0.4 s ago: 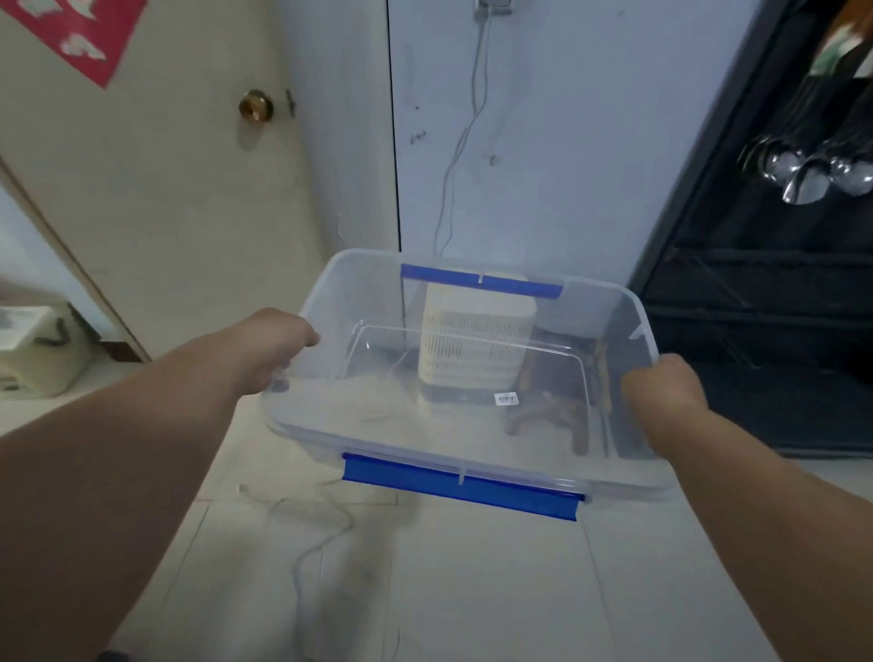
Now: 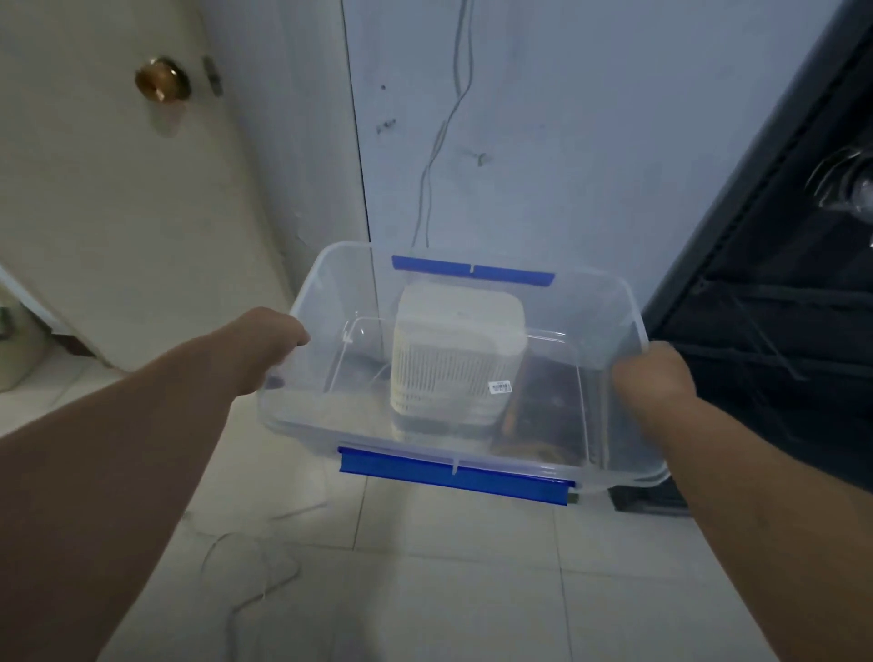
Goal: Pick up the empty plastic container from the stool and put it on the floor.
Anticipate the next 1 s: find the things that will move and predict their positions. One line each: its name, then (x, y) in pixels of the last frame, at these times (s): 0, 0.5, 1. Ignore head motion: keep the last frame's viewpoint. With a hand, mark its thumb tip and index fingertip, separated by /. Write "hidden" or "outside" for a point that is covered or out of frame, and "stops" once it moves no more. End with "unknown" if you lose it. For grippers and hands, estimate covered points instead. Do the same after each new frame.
clear plastic container with blue latches: (461, 369) (471, 279) (470, 285)
left hand: (307, 336)/(298, 332) (372, 258)/(370, 257) (393, 272)/(387, 273)
right hand: (627, 364)/(630, 364) (582, 288)/(585, 284) (554, 292)/(559, 287)

